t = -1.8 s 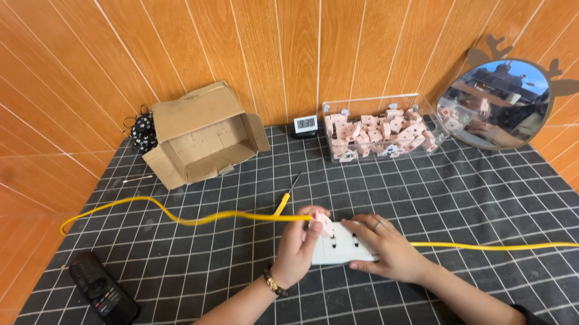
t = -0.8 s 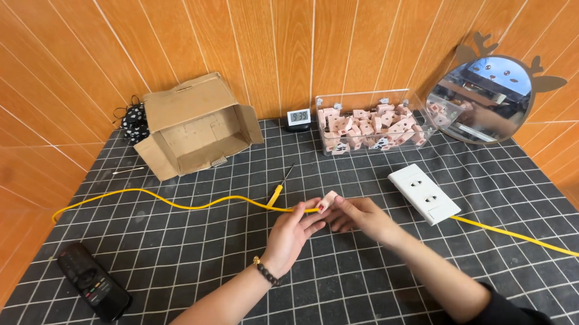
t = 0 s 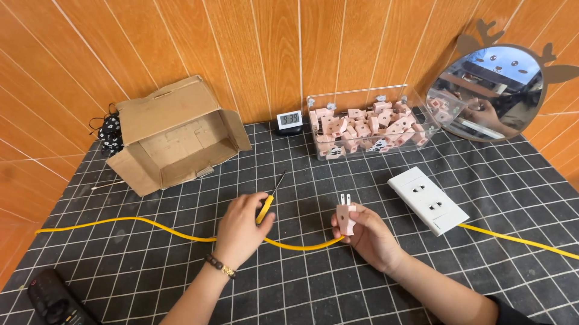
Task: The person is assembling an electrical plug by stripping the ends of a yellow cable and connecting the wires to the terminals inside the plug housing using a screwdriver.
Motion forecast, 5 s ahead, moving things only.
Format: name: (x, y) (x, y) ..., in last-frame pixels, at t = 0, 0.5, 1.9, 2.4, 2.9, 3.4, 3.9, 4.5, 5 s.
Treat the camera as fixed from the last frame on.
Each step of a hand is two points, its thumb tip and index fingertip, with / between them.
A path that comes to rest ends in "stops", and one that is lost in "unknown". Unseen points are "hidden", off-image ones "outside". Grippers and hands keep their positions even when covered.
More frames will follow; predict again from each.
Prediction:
yellow cable with stripped end: (181, 236) (178, 237) (186, 230) stops
yellow-handled screwdriver: (269, 200) (281, 206) (301, 224) (299, 220) (300, 217) (297, 218) (295, 224) (297, 220) (297, 225)
pink plug body: (346, 218) (346, 214) (349, 207) (349, 209) (352, 207) (349, 211) stops
left hand: (272, 214)/(267, 195) (269, 212)/(276, 200) (297, 232)/(303, 219) (290, 225)/(301, 216) (293, 223)/(305, 218) (287, 217)/(296, 214) (284, 216)/(294, 220) (294, 225)/(302, 213) (286, 217)/(298, 220)
right hand: (349, 213)/(338, 218) (354, 204)/(331, 207) (356, 202)/(337, 198) (351, 207)/(338, 202) (351, 205)/(342, 201) (348, 212)/(340, 204) stops

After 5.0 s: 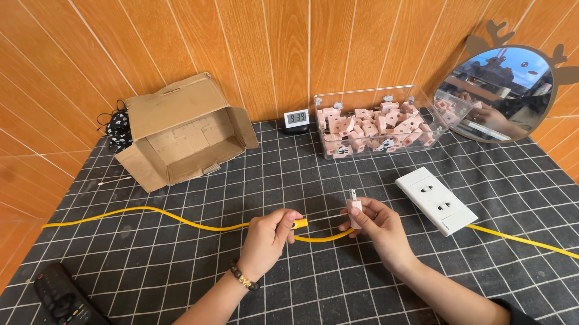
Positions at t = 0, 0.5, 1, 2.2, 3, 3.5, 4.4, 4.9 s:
yellow-handled screwdriver: (303, 223) (304, 219) (303, 218) (297, 215) (320, 251) (318, 247) (318, 246) (304, 224)
pink plug body: (356, 213) (357, 212) (355, 214) (367, 210) (360, 229) (366, 220) (377, 203) hidden
pink plug cover half: hidden hidden hidden (356, 212) (352, 230) (344, 208) (353, 200) (353, 200)
left hand: (292, 215)/(303, 218) (303, 226)/(307, 210) (298, 220)/(304, 213) (288, 214)/(296, 208) (327, 258)/(320, 246) (326, 254)/(320, 246) (322, 253)/(317, 248) (305, 231)/(305, 218)
right hand: (352, 210)/(347, 206) (354, 209)/(350, 204) (351, 210)/(347, 208) (356, 207)/(353, 206) (348, 214)/(343, 218) (358, 202)/(341, 207) (348, 213)/(343, 219) (356, 210)/(352, 204)

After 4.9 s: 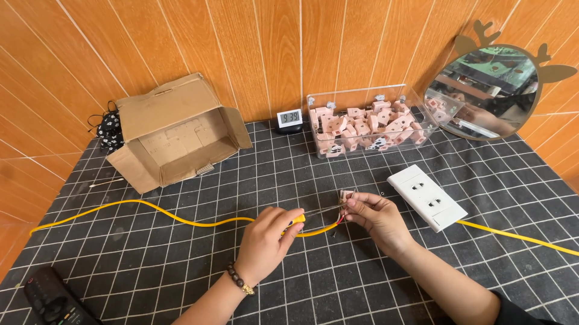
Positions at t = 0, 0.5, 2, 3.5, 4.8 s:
yellow-handled screwdriver: (300, 218) (300, 216) (299, 215) (296, 218) (282, 210)
metal plug prong: (344, 204) (345, 203) (348, 201) (349, 200) (353, 193)
left hand: (301, 225)/(301, 213) (296, 221)/(303, 209) (297, 220)/(302, 206) (289, 213)/(296, 213) (315, 239)/(318, 230)

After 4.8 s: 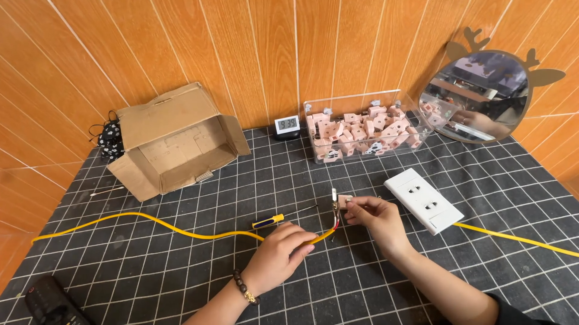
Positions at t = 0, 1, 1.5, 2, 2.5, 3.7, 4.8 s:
yellow cable with stripped end: (181, 232) (178, 230) (176, 230) (179, 229) (183, 226) (142, 198) (142, 198)
yellow-handled screwdriver: (279, 218) (286, 207) (293, 221) (295, 223) (292, 224) (318, 267) (302, 246)
pink plug body: hidden (368, 205) (368, 205) (368, 205) (368, 205) (368, 205) (324, 247)
metal plug prong: (349, 200) (317, 213) stops
metal plug prong: (335, 199) (345, 214) (344, 211) (344, 211) (346, 210) hidden (328, 245)
left hand: (313, 247)/(316, 237) (279, 215)/(284, 201) (288, 227)/(293, 217) (291, 232)/(299, 215) (285, 219)/(292, 216) (316, 256)/(327, 250) (309, 245)/(315, 237)
right hand: (349, 206)/(346, 202) (347, 213)/(340, 209) (348, 213)/(342, 207) (347, 211)/(345, 207) (346, 212)/(344, 210) (327, 259)/(319, 253) (322, 258)/(317, 265)

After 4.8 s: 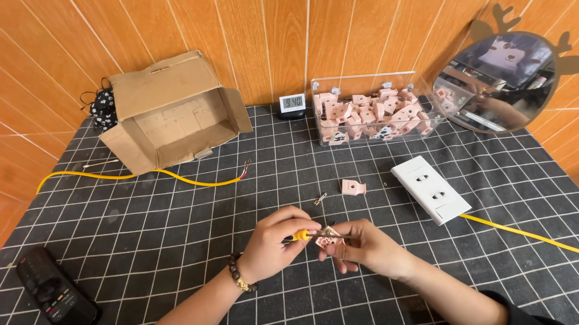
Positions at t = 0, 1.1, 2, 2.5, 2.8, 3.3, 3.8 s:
yellow-handled screwdriver: (304, 235) (311, 207) (314, 215) stops
pink plug body: (327, 238) (363, 199) (359, 204) stops
metal plug prong: (331, 235) (356, 194) (351, 195) stops
left hand: (311, 234)/(318, 227) (306, 222)/(308, 209) (307, 225)/(316, 216) (304, 219)/(305, 210) (301, 219)/(301, 209) (307, 223)/(311, 215) (308, 221)/(310, 212)
right hand: (324, 249)/(318, 255) (349, 197)/(356, 223) (349, 204)/(353, 221) (348, 207)/(353, 219) (347, 207)/(355, 218) (348, 207)/(355, 218) (347, 206)/(360, 220)

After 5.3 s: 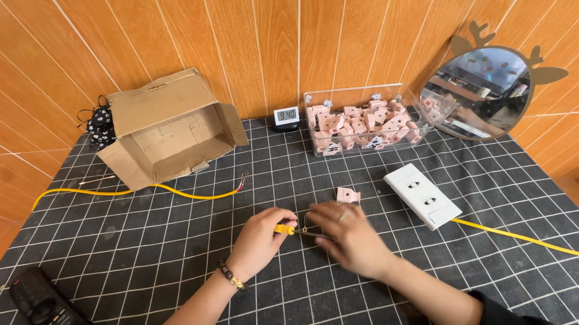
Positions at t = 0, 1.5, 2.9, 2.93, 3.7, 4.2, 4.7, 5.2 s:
yellow-handled screwdriver: (289, 230) (280, 233) (294, 252) (294, 252) (292, 244) (300, 252) stops
metal plug prong: hidden (329, 223) (322, 237) stops
left hand: (291, 229)/(295, 221) (306, 227)/(311, 222) (318, 242)/(323, 234) (318, 242)/(323, 235) (314, 235)/(317, 232) (314, 240)/(319, 230) (318, 241)/(321, 231) (319, 243)/(318, 238)
right hand: (317, 241)/(307, 215) (334, 224)/(330, 220) (329, 240)/(323, 232) stops

